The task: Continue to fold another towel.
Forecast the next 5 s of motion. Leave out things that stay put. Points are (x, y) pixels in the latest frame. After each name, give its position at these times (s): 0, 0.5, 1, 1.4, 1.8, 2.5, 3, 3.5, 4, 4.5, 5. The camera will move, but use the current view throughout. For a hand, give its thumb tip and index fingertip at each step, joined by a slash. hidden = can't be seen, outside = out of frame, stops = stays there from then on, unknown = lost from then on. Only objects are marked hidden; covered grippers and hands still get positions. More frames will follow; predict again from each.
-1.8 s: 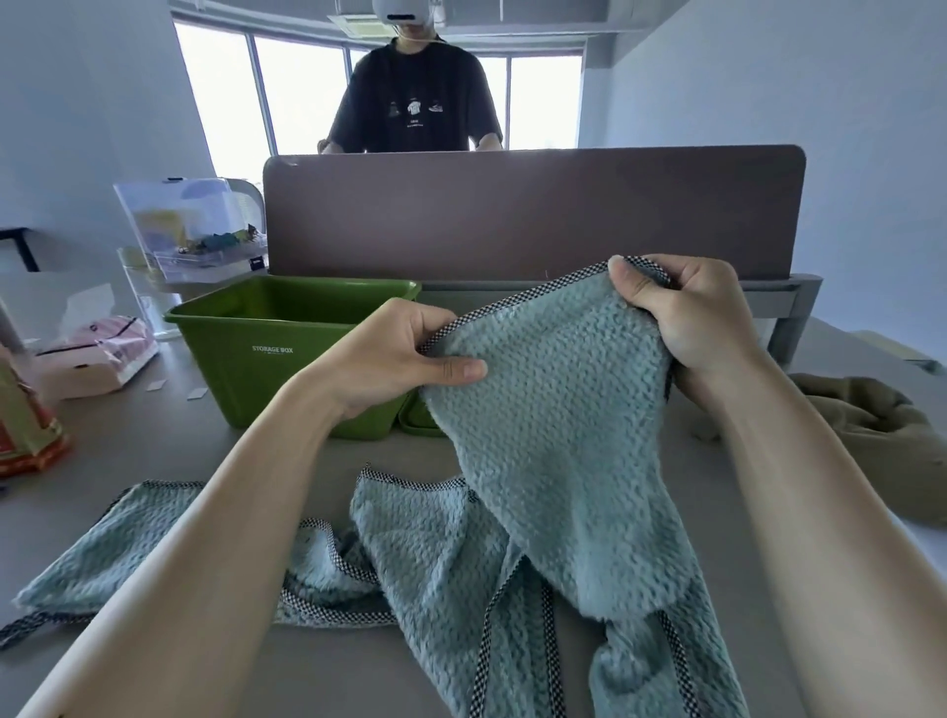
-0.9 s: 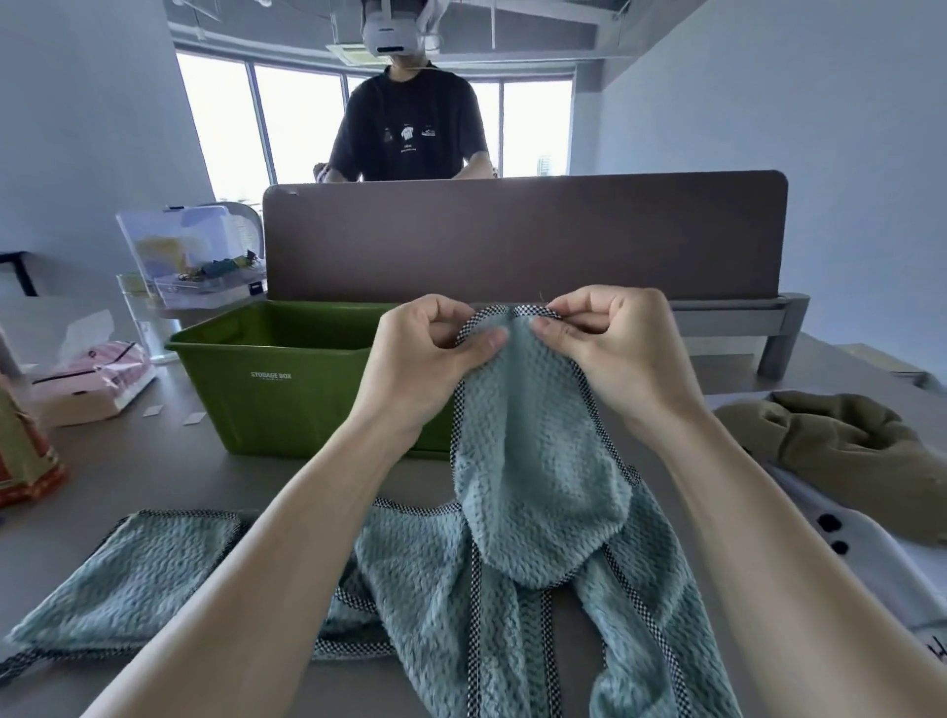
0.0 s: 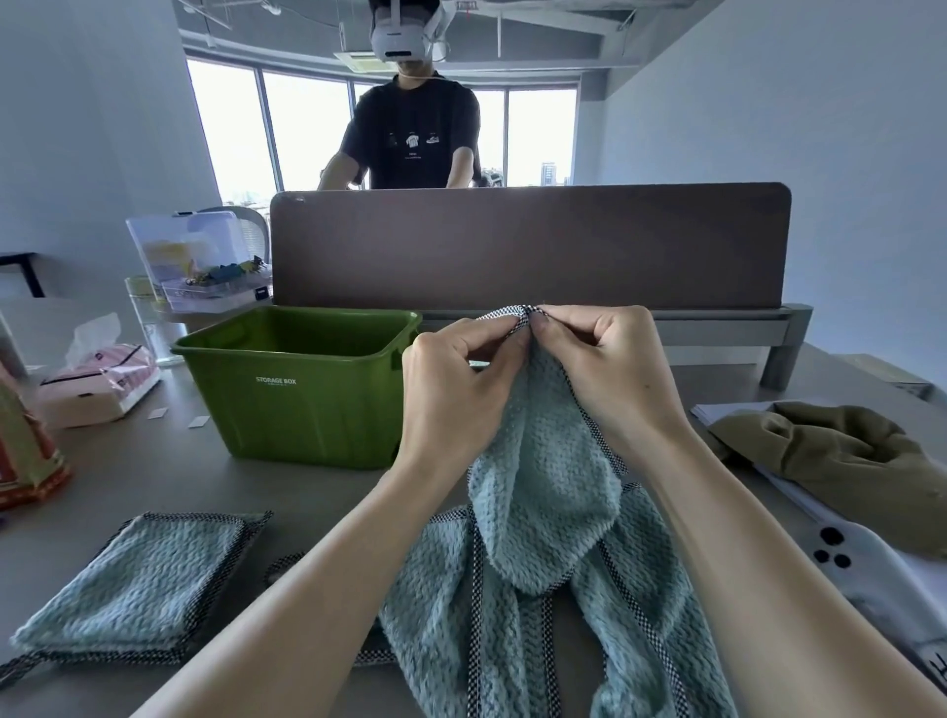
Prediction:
teal towel with checkered trim: (542, 466) (542, 417) (481, 401) (512, 432) (507, 440) (482, 391) (497, 391) (513, 407) (533, 413) (530, 415) (540, 426)
left hand: (519, 326)/(530, 313) (501, 353)/(533, 290) (478, 282)/(478, 280) (491, 326)/(467, 283) (463, 305)/(464, 323) (403, 288)/(403, 291) (402, 285)/(403, 299) (488, 330)/(471, 348) (521, 352)/(536, 350) (509, 343)/(527, 345) (512, 336)/(530, 385)
right hand: (536, 315)/(519, 313) (561, 302)/(528, 302) (533, 326)/(532, 282) (536, 339)/(516, 338) (491, 380)/(520, 342) (560, 388)/(565, 379) (585, 368)/(584, 349) (533, 372)/(537, 353) (536, 355)/(551, 332) (570, 399)/(524, 353) (537, 362)/(545, 376)

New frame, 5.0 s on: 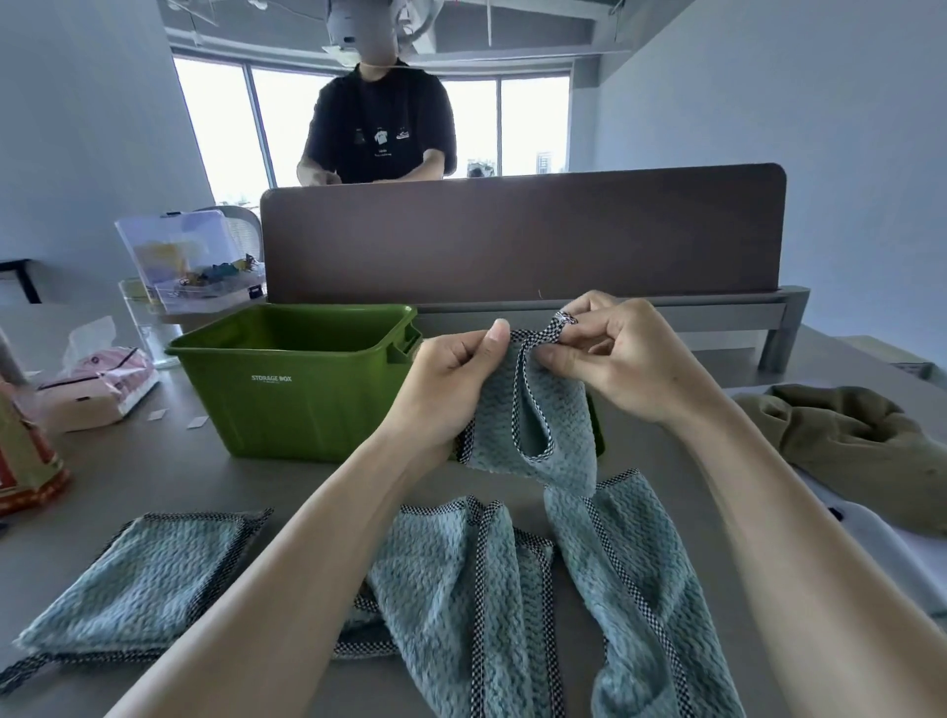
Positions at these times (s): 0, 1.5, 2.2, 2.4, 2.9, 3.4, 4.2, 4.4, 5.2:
teal towel with checkered trim: (536, 415) (566, 401) (513, 388) (517, 421) (528, 415) (529, 377) (236, 454) (143, 484) (113, 577)
left hand: (506, 325)/(525, 375) (518, 379)/(511, 387) (489, 343)/(468, 308) (509, 350)/(489, 312) (506, 344)/(483, 384) (491, 331)/(501, 363) (203, 412)/(230, 403) (158, 493)/(167, 422) (105, 625)/(152, 506)
right hand: (530, 350)/(540, 365) (559, 325)/(577, 311) (551, 351)/(548, 337) (512, 377)/(506, 365) (519, 341)/(516, 346) (579, 295)/(575, 331) (337, 390)/(302, 385) (244, 446)/(218, 420) (158, 596)/(182, 554)

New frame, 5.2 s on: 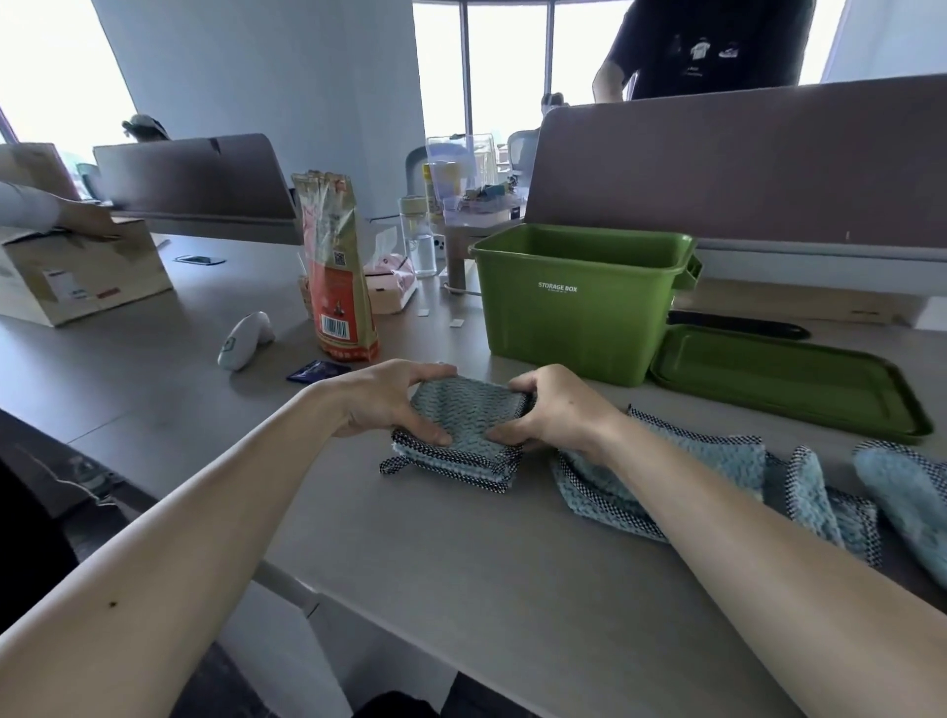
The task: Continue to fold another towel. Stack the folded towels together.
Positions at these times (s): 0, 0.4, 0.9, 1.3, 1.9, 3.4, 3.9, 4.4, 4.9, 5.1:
teal towel with checkered trim: (463, 415) (466, 409) (473, 422) (482, 420) (487, 403) stops
teal towel with checkered trim: (747, 477) (747, 477) (747, 477) (747, 477) (794, 564) (945, 385) outside outside outside outside
left hand: (445, 450)/(459, 375) (445, 439)/(455, 367) (459, 392)/(466, 372) (472, 385)/(470, 370) (695, 441)/(657, 401) (793, 214)/(809, 206) (859, 190)/(835, 212) outside outside (940, 229)/(939, 223)
right hand: (485, 439)/(493, 415) (486, 433)/(505, 421) (454, 447)/(496, 385) (471, 422)/(516, 365) (742, 480)/(761, 476) outside outside outside outside outside

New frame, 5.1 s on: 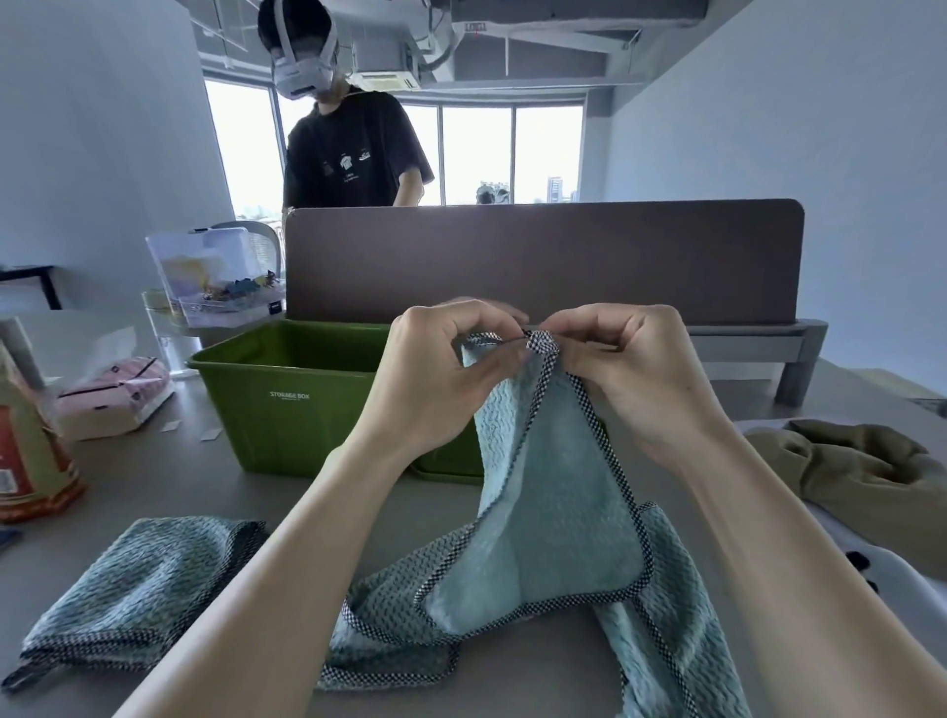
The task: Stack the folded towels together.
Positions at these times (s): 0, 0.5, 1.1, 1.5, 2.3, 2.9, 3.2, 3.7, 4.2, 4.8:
teal towel with checkered trim: (545, 496) (536, 475) (537, 463) (502, 429) (507, 397) (509, 393) (512, 392) (515, 380) (534, 465) (544, 463)
left hand: (527, 347)/(523, 344) (500, 313)/(493, 316) (487, 320)/(488, 322) (433, 303)/(425, 292) (413, 310)/(402, 299) (408, 310)/(396, 305) (405, 318)/(394, 296) (388, 310)/(404, 318) (496, 343)/(511, 347) (529, 370)/(536, 365)
right hand: (536, 344)/(532, 334) (531, 329)/(546, 348) (514, 383)/(521, 389) (542, 419)/(542, 424) (592, 371)/(591, 360) (603, 360)/(607, 348) (609, 349)/(602, 349) (623, 340)/(621, 336) (561, 369)/(560, 365) (534, 379)/(544, 366)

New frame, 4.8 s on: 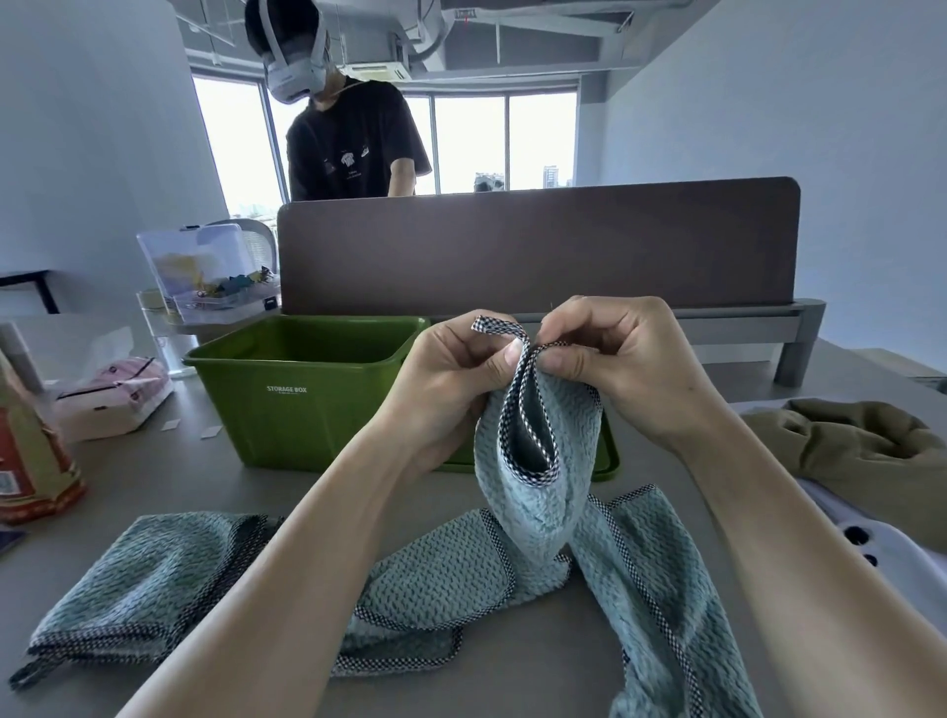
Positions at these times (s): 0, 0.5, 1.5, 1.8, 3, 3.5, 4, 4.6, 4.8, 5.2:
teal towel with checkered trim: (539, 444) (541, 436) (537, 385) (546, 366) (508, 333) (512, 338) (524, 361) (299, 438) (218, 463) (180, 537)
left hand: (522, 354)/(530, 349) (531, 345)/(502, 347) (516, 398)/(482, 330) (495, 348)/(507, 338) (508, 368)/(479, 278) (487, 394)/(479, 279) (500, 402)/(510, 319) (237, 512)/(258, 369) (142, 542)/(173, 406) (90, 607)/(129, 478)
right hand: (528, 363)/(538, 349) (537, 351)/(548, 346) (565, 327)/(580, 323) (581, 309)/(593, 308) (564, 346)/(557, 356) (567, 372)/(575, 348) (549, 388)/(542, 349) (311, 433)/(304, 408) (205, 493)/(226, 430) (160, 596)/(165, 531)

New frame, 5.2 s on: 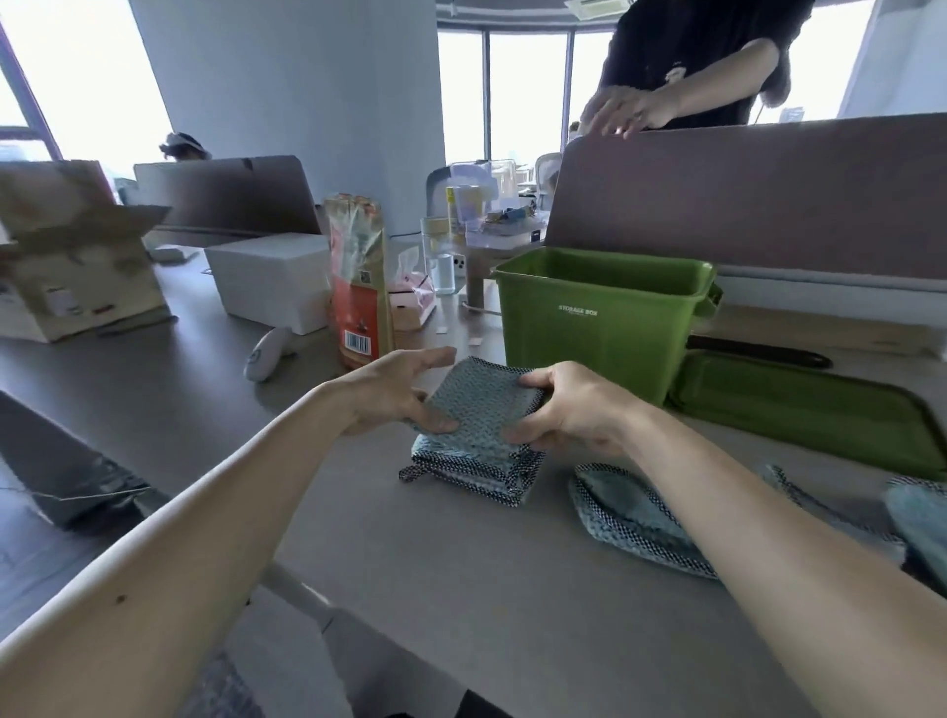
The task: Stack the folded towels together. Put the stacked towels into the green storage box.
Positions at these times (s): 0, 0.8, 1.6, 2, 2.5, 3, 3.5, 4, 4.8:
teal towel with checkered trim: (481, 413) (483, 443) (451, 422) stops
teal towel with checkered trim: (651, 521) (651, 521) (651, 521) (702, 479) (758, 498) (769, 495) (789, 491) (819, 525) (833, 534)
left hand: (454, 440)/(462, 357) (478, 413)/(485, 388) (597, 422)/(582, 415) (748, 501)/(720, 500) (805, 434)/(786, 465) (769, 461)/(718, 466) (855, 350)/(778, 388) (900, 428)/(906, 428) (896, 451)/(939, 444)
right hand: (506, 446)/(498, 401) (484, 432)/(516, 393) (612, 389)/(618, 418) (751, 525)/(743, 512) (865, 498)/(815, 469) (910, 481)/(916, 498) outside/(945, 430) (933, 424)/(925, 421) (934, 436)/(918, 399)

